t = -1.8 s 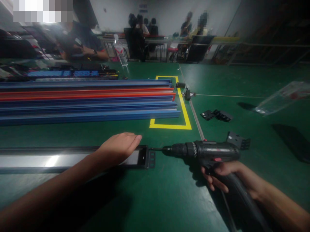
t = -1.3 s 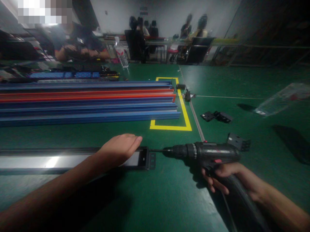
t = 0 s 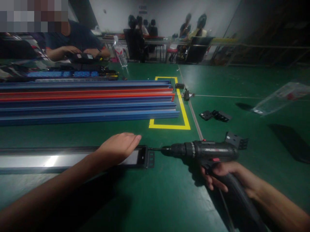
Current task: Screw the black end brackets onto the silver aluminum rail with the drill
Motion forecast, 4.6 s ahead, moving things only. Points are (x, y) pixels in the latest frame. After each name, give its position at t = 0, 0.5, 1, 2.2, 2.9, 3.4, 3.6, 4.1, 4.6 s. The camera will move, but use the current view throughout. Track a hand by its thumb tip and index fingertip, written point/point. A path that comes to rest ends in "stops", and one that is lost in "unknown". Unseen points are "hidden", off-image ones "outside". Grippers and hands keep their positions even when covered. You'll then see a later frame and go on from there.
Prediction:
left hand: (133, 143)/(139, 139) (133, 142)/(139, 139) (134, 143)/(139, 139) (139, 138)/(137, 143) (140, 138)/(138, 143) (139, 138)/(138, 143) (140, 137)/(138, 144) (137, 142)/(137, 143) (136, 143)/(139, 140)

